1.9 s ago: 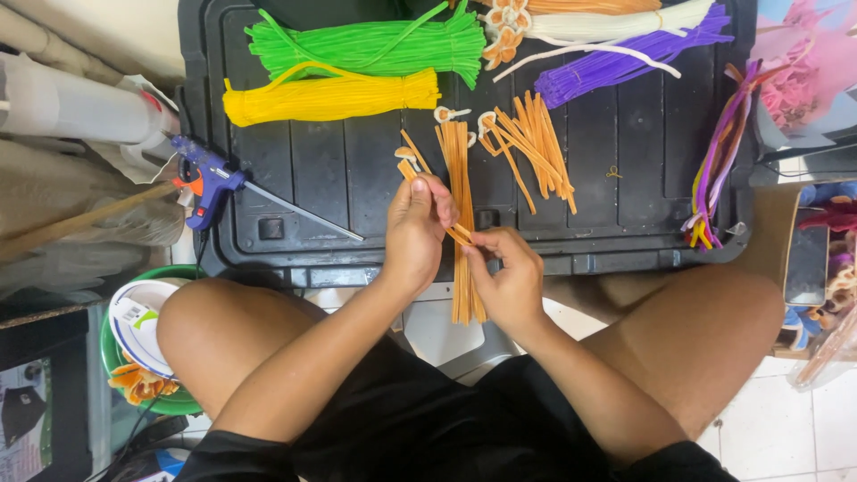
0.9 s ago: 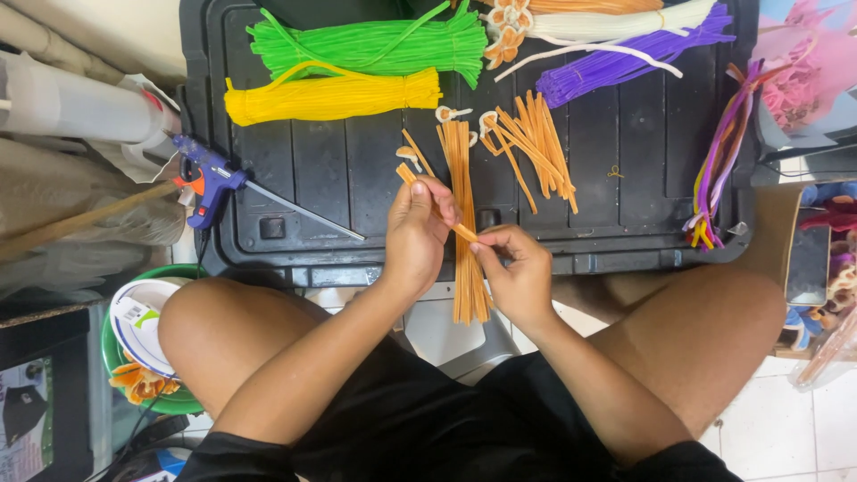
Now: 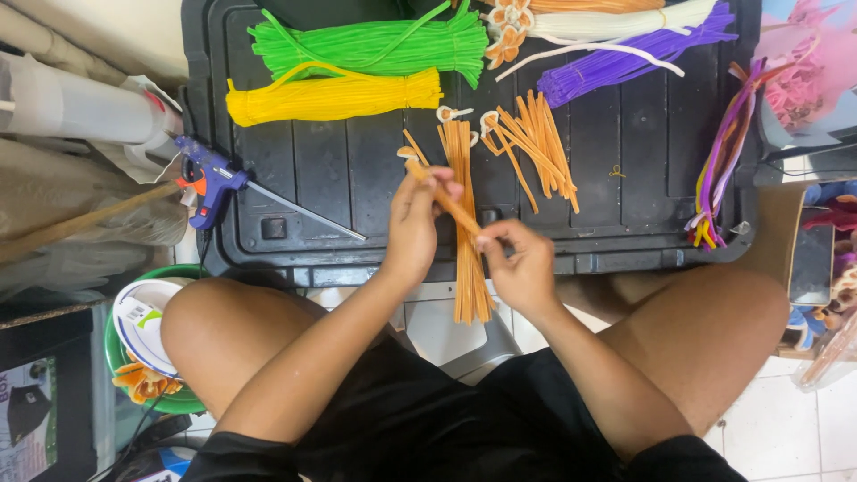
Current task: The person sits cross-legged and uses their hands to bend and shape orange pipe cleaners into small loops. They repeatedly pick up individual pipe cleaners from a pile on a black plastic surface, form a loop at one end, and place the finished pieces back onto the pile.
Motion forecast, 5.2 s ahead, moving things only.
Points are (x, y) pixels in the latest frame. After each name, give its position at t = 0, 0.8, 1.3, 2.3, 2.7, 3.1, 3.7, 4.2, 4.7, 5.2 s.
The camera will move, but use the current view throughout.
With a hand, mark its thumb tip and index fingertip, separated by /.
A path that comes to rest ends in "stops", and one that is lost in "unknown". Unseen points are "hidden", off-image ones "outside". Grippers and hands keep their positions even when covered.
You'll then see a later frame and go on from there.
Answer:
orange pipe cleaner: (418, 150) (464, 208) (474, 242) (481, 237) (484, 237) (485, 237) (482, 230) (454, 220) (446, 216) (441, 217)
left hand: (426, 180)/(449, 178) (462, 201)/(463, 209) (450, 185)/(468, 193) (489, 229)/(497, 253) (492, 234)/(498, 263) (491, 228)/(495, 259) (484, 223)/(500, 243) (447, 189)/(463, 206) (436, 184)/(453, 198) (428, 181)/(445, 194)
right hand: (481, 238)/(477, 241) (514, 212)/(511, 198) (479, 249)/(468, 243) (503, 222)/(505, 202) (504, 220)/(500, 209) (501, 221)/(498, 204) (505, 221)/(502, 195) (470, 261)/(470, 259) (465, 265)/(464, 262) (462, 268)/(459, 265)

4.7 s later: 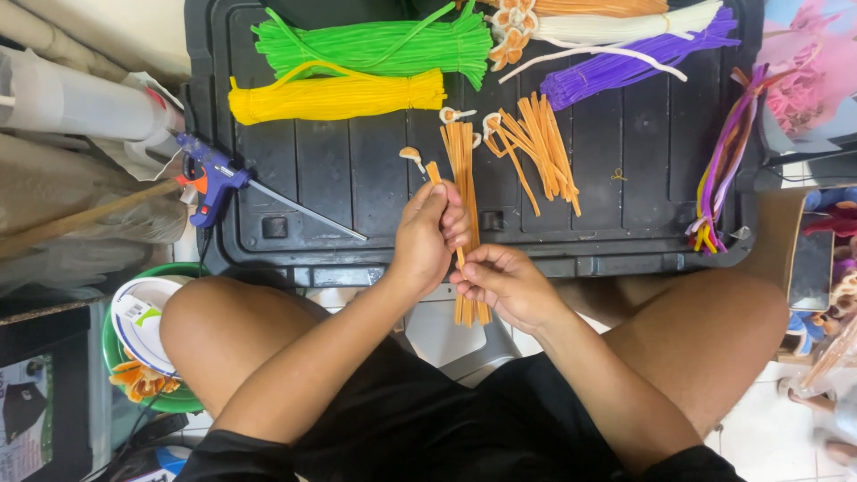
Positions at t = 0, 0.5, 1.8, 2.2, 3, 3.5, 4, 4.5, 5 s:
orange pipe cleaner: (449, 218) (444, 219) (444, 223) (535, 166) (565, 123) stops
orange pipe cleaner: hidden hidden hidden hidden (460, 227) (467, 255) (467, 220) (475, 226) (478, 220)
left hand: (439, 186)/(455, 201) (431, 184)/(448, 197) (429, 189)/(443, 197) (456, 199)/(449, 195) (460, 214)/(455, 210) (454, 194)/(467, 188) (455, 197)/(483, 195) (477, 210)/(496, 221) (472, 210)/(489, 227)
right hand: (467, 267)/(466, 264) (464, 270)/(461, 267) (464, 272)/(461, 285) (543, 209)/(534, 217) (466, 256)/(458, 242) (457, 260)/(455, 258) (466, 260)/(463, 259) (506, 226)/(507, 194) (489, 220)/(484, 205)

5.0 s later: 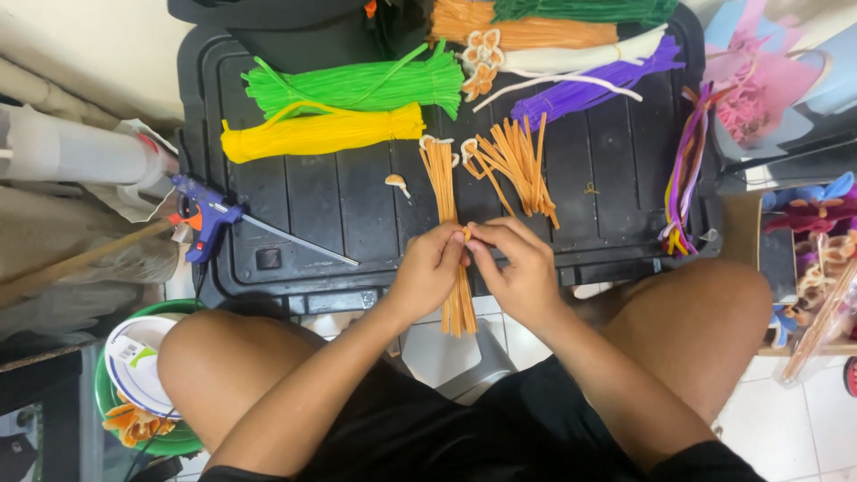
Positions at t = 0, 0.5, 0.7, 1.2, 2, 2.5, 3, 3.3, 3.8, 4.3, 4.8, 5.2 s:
left hand: (457, 232)/(474, 248) (456, 230)/(474, 254) (455, 229)/(473, 252) (449, 230)/(464, 260) (453, 246)/(463, 261) (445, 237)/(456, 259) (441, 222)/(444, 242) (441, 226)/(442, 242) (453, 231)/(463, 246) (451, 229)/(458, 247) (452, 232)/(455, 252) (450, 236)/(460, 249)
right hand: (472, 241)/(466, 227) (473, 231)/(467, 226) (471, 228)/(466, 222) (464, 237)/(450, 228) (473, 244)/(470, 245) (465, 248)/(462, 246) (457, 252)/(462, 249) (471, 239)/(469, 237) (477, 238)/(477, 232) (474, 237)/(472, 228) (481, 242)/(481, 243) (478, 235)/(481, 233)

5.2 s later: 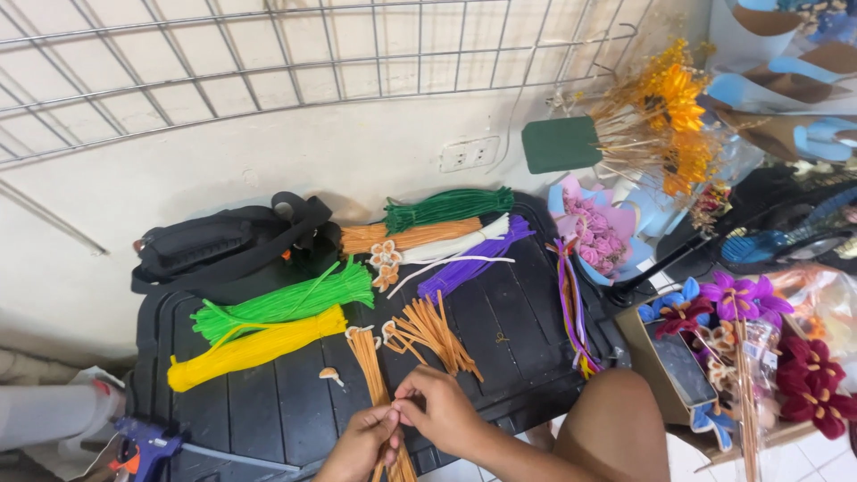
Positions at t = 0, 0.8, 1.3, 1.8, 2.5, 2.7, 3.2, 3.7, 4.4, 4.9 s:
orange pipe cleaner: (394, 418) (387, 410) (390, 404) (389, 408) (381, 419) (381, 422) (388, 428) (390, 421) (378, 402) (375, 402)
left hand: (394, 416)/(405, 425) (387, 410)/(394, 424) (388, 408)/(396, 422) (385, 409)/(398, 414) (381, 404)/(395, 409) (381, 407)/(392, 411) (390, 422)/(398, 428) (371, 390)/(384, 389) (345, 380)/(352, 375) (345, 381)/(353, 377)
right hand: (402, 405)/(404, 402) (402, 407)/(396, 404) (407, 405)/(402, 398) (407, 408)/(395, 401) (406, 407)/(390, 399) (406, 409)/(392, 403) (411, 419)/(411, 418) (409, 406)/(415, 395) (414, 427)/(417, 424) (411, 431)/(417, 431)

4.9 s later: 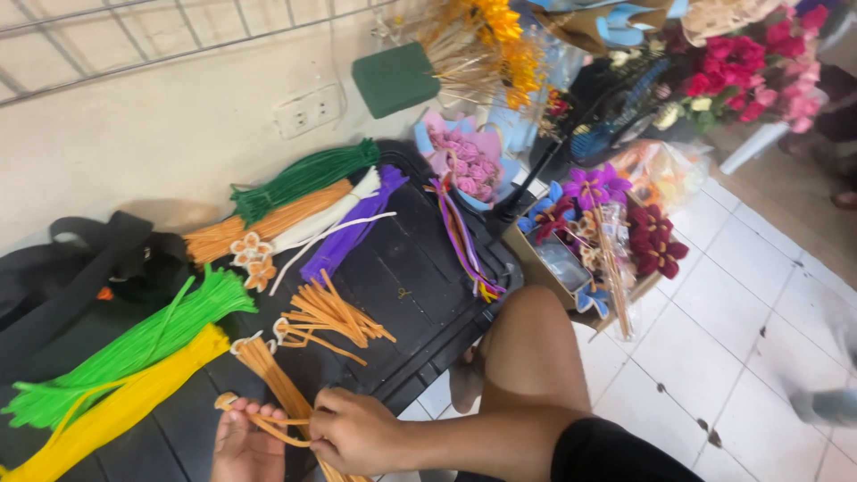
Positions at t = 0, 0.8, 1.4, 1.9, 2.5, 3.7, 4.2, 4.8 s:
orange pipe cleaner: (272, 424) (273, 437) (275, 415) (239, 424) (270, 437) (271, 420) (285, 422) (284, 414)
left hand: (234, 414)/(243, 405) (233, 431)/(239, 423) (236, 400)/(250, 391) (265, 385)/(279, 371) (244, 425)/(253, 414) (247, 415)/(249, 398) stops
right hand: (316, 442)/(321, 440) (323, 448)/(322, 446) (318, 430)/(322, 425) (330, 407)/(330, 406) (320, 447)/(321, 441) (328, 431)/(322, 426) (340, 433)/(335, 429) (329, 442)/(325, 419)

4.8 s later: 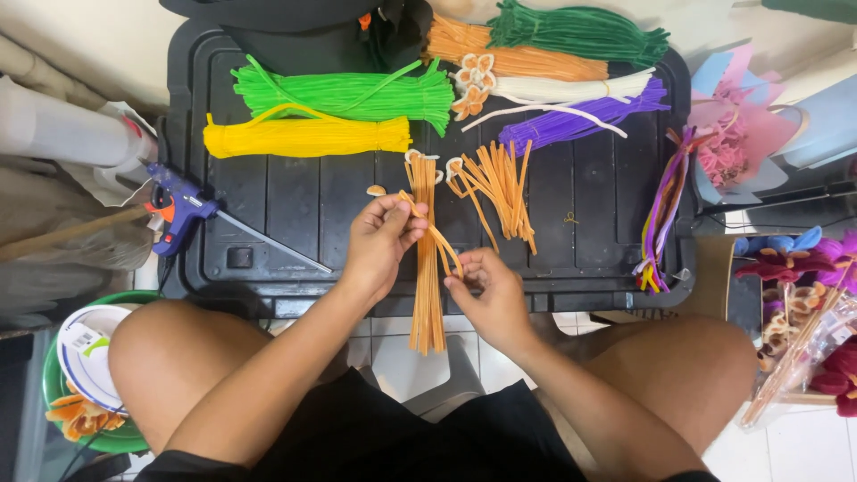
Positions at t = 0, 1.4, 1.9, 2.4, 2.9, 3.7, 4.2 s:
orange pipe cleaner: (437, 233) (434, 229) (434, 225) (433, 228) (430, 230) (494, 196) (494, 196)
orange pipe cleaner: hidden hidden hidden hidden hidden (424, 250) (430, 285)
left hand: (405, 203)/(411, 199) (400, 199)/(402, 192) (392, 198)/(395, 197) (396, 201)/(396, 200) (395, 199)/(394, 196) (412, 237)/(412, 224) (412, 213)/(436, 215)
right hand: (447, 283)/(457, 263) (452, 276)/(457, 260) (465, 256)/(465, 246) (468, 251)/(466, 247) (459, 263)/(457, 263) (439, 274)/(443, 261) (434, 290)/(426, 290)

